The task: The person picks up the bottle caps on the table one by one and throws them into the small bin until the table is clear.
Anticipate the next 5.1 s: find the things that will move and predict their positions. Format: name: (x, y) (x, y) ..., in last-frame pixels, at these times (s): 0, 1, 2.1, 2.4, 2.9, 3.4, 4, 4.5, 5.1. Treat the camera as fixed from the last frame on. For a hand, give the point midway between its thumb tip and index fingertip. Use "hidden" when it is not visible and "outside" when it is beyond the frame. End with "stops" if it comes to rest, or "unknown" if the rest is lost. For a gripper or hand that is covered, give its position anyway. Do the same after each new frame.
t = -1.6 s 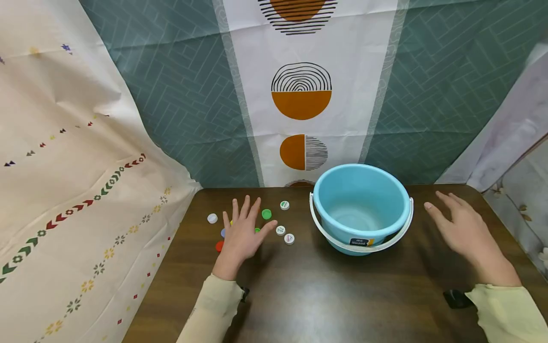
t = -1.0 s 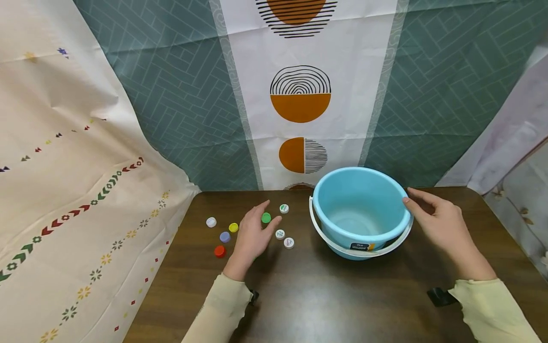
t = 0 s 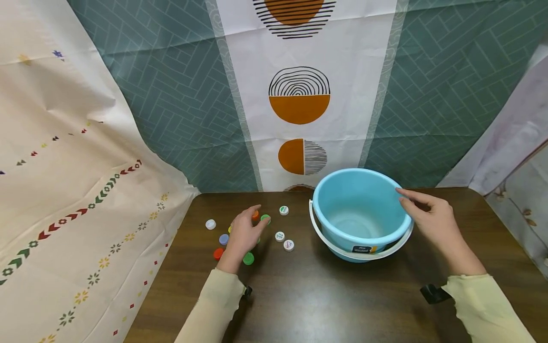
white bottle cap with green logo: (283, 210) (283, 210) (284, 211) (281, 207) (274, 189) (280, 178) (307, 170) (335, 176) (357, 184)
left hand: (263, 212) (280, 209) (283, 213) (279, 209) (272, 192) (279, 179) (306, 173) (335, 179) (357, 186)

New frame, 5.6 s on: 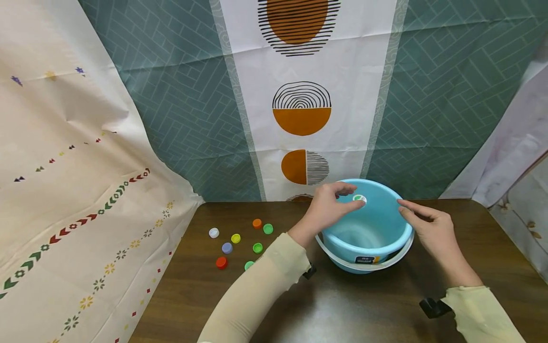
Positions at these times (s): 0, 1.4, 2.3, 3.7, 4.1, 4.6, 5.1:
white bottle cap with green logo: (360, 199) (353, 241) stops
green bottle cap: (268, 229) (268, 229) (268, 229) (267, 216) (266, 207) (263, 199) (266, 192)
left hand: (359, 197) (274, 192) (266, 228) (265, 218) (264, 208) (262, 200) (265, 192)

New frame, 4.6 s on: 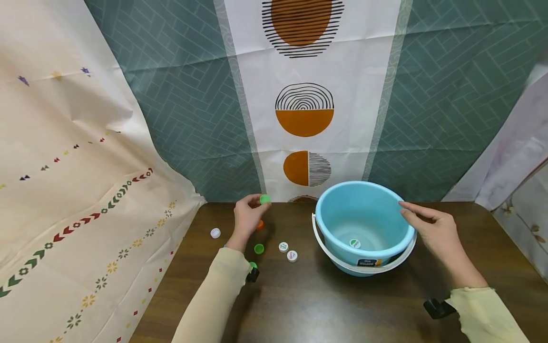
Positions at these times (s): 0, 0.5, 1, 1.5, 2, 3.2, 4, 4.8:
green bottle cap: (265, 199) (268, 193) (279, 184) (302, 181) (333, 183) (358, 193) hidden hidden
left hand: (264, 200) (267, 193) (279, 186) (302, 182) (333, 184) (358, 195) (351, 188) (280, 182)

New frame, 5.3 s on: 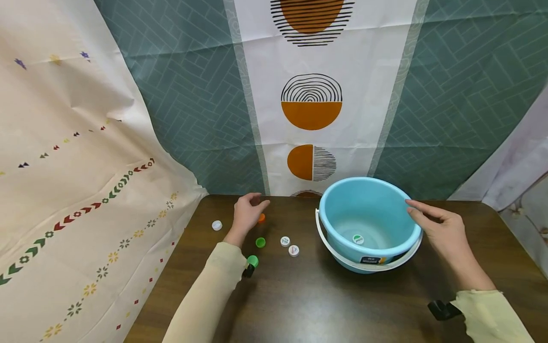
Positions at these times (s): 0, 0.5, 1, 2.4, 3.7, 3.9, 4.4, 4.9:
orange bottle cap: (261, 217) (261, 217) (263, 217) (267, 209) (286, 187) (292, 183) (313, 178) (334, 181)
left hand: (263, 198) (257, 211) (258, 216) (263, 210) (283, 189) (290, 185) (309, 180) (330, 181)

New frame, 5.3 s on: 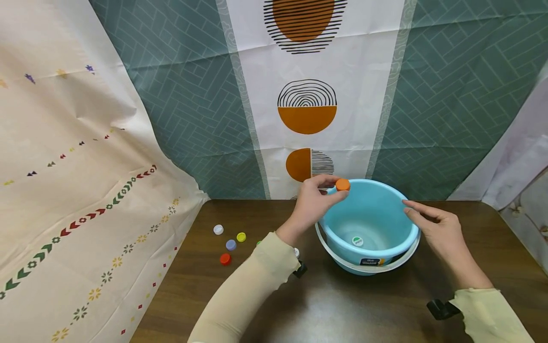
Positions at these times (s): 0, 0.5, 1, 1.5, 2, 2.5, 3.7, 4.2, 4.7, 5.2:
orange bottle cap: (342, 185) (358, 192) (363, 195) (360, 214) hidden hidden hidden hidden hidden hidden
left hand: (343, 187) (358, 194) (362, 197) (361, 195) (353, 189) (321, 184) (280, 238) (282, 243) (285, 244) (285, 246)

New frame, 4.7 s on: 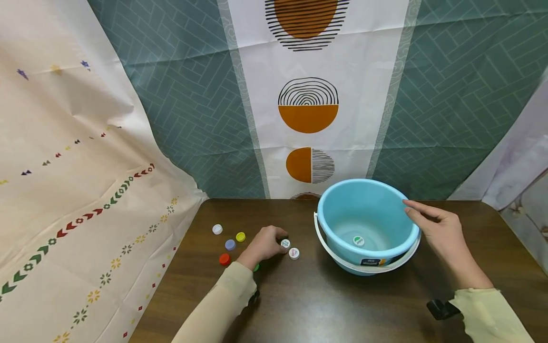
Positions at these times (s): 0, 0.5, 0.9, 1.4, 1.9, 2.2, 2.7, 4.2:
white bottle cap with dark green print: (285, 244) (285, 243) (282, 235) (274, 219) (268, 207) (267, 201) (268, 197) (288, 185)
left hand: (285, 243) (285, 246) (281, 239) (273, 220) (267, 208) (266, 203) (267, 199) (288, 185)

